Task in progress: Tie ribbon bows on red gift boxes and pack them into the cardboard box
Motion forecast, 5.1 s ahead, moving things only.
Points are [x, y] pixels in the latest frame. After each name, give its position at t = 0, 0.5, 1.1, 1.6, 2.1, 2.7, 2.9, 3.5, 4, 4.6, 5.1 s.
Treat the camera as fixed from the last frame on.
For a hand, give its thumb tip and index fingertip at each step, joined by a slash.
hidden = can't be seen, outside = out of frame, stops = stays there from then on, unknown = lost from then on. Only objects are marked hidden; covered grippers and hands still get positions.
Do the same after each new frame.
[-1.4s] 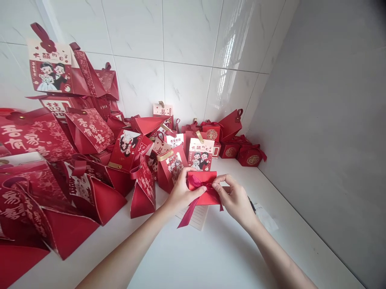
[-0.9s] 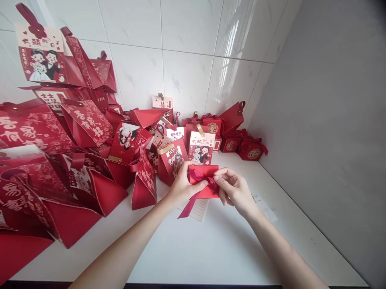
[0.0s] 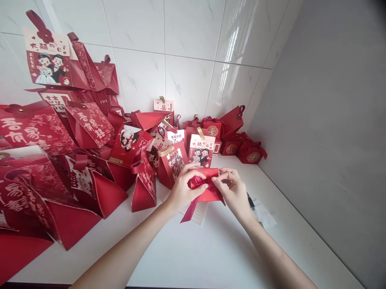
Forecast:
left hand: [205, 184]/[205, 180] [203, 183]/[207, 183] [205, 184]/[205, 185] [204, 183]/[204, 185] [203, 181]/[203, 183] [200, 178]/[201, 178] [199, 176]/[196, 177] [195, 172]/[191, 180] [193, 171]/[188, 180] [198, 175]/[191, 182] [197, 175]/[200, 175]
right hand: [214, 177]/[215, 183] [213, 178]/[211, 179] [215, 176]/[215, 180] [215, 196]/[223, 199] [220, 199]/[231, 199] [218, 176]/[221, 182] [214, 175]/[218, 183] [217, 174]/[220, 183] [220, 173]/[223, 180] [205, 187]/[203, 182] [210, 186]/[204, 186]

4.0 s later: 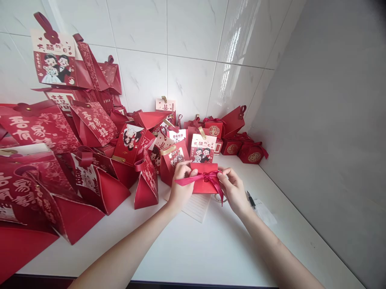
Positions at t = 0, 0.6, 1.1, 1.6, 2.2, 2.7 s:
left hand: [194, 170]/[190, 179] [199, 173]/[192, 180] [198, 174]/[201, 173] [197, 174]/[202, 176] [204, 179]/[204, 178] [204, 178]/[204, 178]
right hand: [220, 171]/[223, 178] [206, 185]/[204, 180] [211, 185]/[205, 184] [207, 192]/[201, 194] [200, 201]/[193, 202] [192, 202]/[190, 203]

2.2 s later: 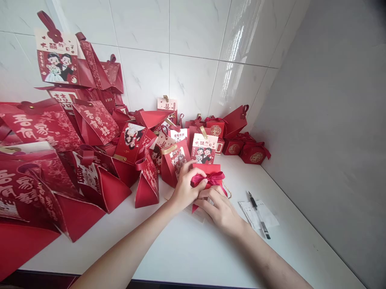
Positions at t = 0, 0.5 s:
right hand: [201, 201]/[194, 202] [193, 202]/[191, 203]

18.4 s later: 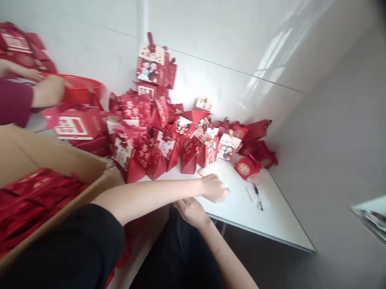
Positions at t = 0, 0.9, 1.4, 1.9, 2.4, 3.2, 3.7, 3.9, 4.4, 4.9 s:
red gift box with ribbon bow: [247, 168] [247, 168] [247, 168] [247, 168] [247, 168] [247, 168] [247, 168] [247, 168] [244, 164] [230, 160]
black and clear pen: [258, 197] [268, 179] [286, 180] [274, 184] [272, 184] [282, 192] [274, 197] [268, 195] stops
left hand: [226, 191]/[223, 190] [253, 205]/[258, 197] [250, 205]/[256, 199] [250, 206]/[256, 196] [250, 205]/[257, 196] [250, 206]/[257, 197] [253, 208]/[255, 193] [253, 208]/[254, 192] [247, 206]/[254, 199] [222, 161]/[228, 159]
right hand: [177, 206]/[174, 207] [266, 187]/[263, 183] [268, 180]/[271, 183] [256, 186]/[263, 191] [256, 187]/[262, 192] [266, 181]/[267, 182] [276, 192]/[271, 183] [274, 183]/[280, 177] [249, 161]/[256, 156] [229, 169]/[239, 154]

